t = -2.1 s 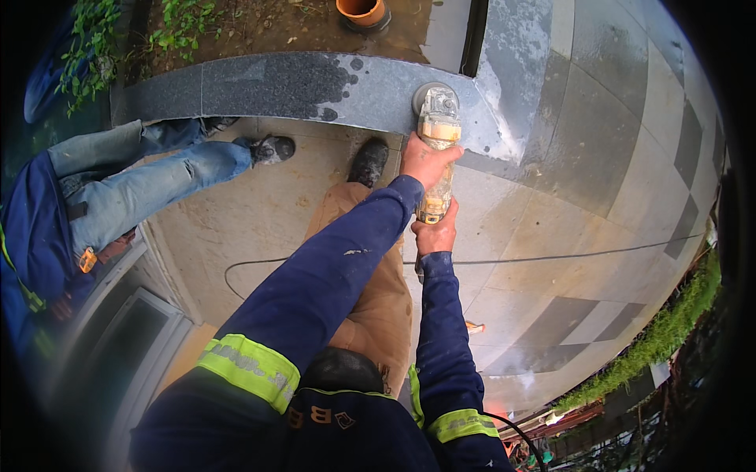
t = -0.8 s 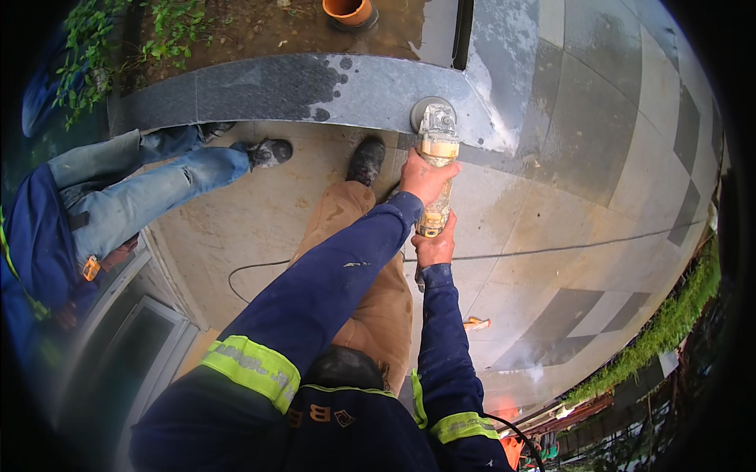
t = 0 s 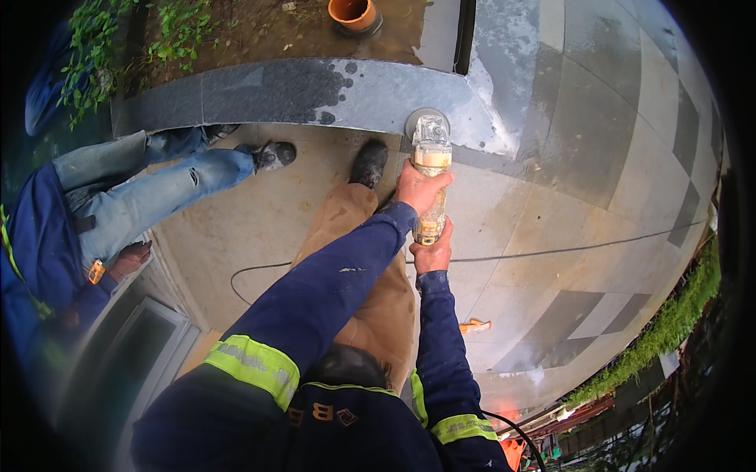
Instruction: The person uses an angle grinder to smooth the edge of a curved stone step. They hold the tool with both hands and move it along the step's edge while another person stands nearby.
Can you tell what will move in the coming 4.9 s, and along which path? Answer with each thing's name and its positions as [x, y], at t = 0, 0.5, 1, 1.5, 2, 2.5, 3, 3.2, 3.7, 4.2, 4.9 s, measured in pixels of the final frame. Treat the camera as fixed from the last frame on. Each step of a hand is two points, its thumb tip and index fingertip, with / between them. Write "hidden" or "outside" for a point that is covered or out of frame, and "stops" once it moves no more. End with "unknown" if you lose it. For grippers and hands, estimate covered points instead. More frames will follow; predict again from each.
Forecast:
dusty yellow angle grinder: [431, 172] [476, 249] [461, 243] [442, 194] [462, 198] [455, 198] [457, 197] [466, 195] [464, 195] [456, 194] [463, 183]
left hand: [451, 178]/[429, 167] [495, 262]/[475, 235] [481, 255]/[464, 231] [463, 201]/[440, 184] [484, 207]/[457, 189] [478, 206]/[451, 186] [478, 204]/[455, 186] [483, 202]/[462, 184] [484, 201]/[463, 183] [479, 201]/[459, 185] [483, 187]/[466, 175]
right hand: [414, 245]/[444, 218] [434, 305]/[474, 286] [425, 301]/[461, 280] [415, 259]/[445, 235] [425, 259]/[453, 239] [425, 260]/[453, 238] [428, 258]/[457, 237] [432, 255]/[462, 235] [433, 257]/[463, 236] [430, 258]/[459, 236] [438, 251]/[468, 227]

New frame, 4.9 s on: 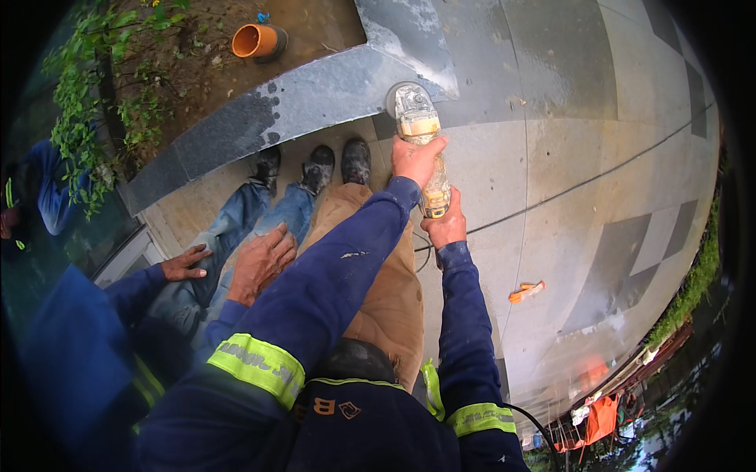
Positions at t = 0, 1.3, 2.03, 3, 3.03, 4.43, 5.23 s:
dusty yellow angle grinder: [423, 143] [424, 133] [425, 132] [420, 135] [421, 134] [436, 142] [425, 165]
left hand: [442, 138]/[424, 133] [441, 128]/[416, 126] [442, 125]/[420, 123] [440, 126]/[417, 123] [440, 126]/[417, 123] [453, 137]/[431, 132] [447, 161]/[438, 154]
right hand: [425, 219]/[450, 185] [425, 209]/[448, 175] [435, 209]/[455, 172] [433, 208]/[452, 172] [432, 208]/[452, 173] [438, 218]/[460, 183] [430, 240]/[456, 205]

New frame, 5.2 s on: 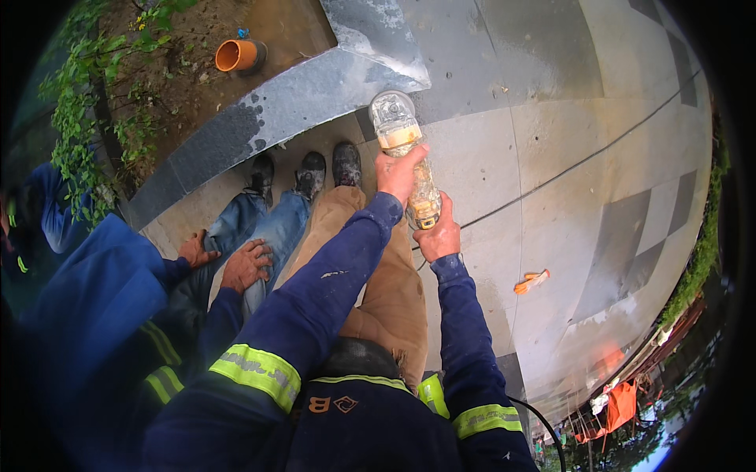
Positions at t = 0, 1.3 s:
dusty yellow angle grinder: [405, 155] [292, 175]
left hand: [425, 147]/[416, 143] [399, 246]/[421, 216]
right hand: [419, 230]/[441, 192] [420, 316]/[449, 268]

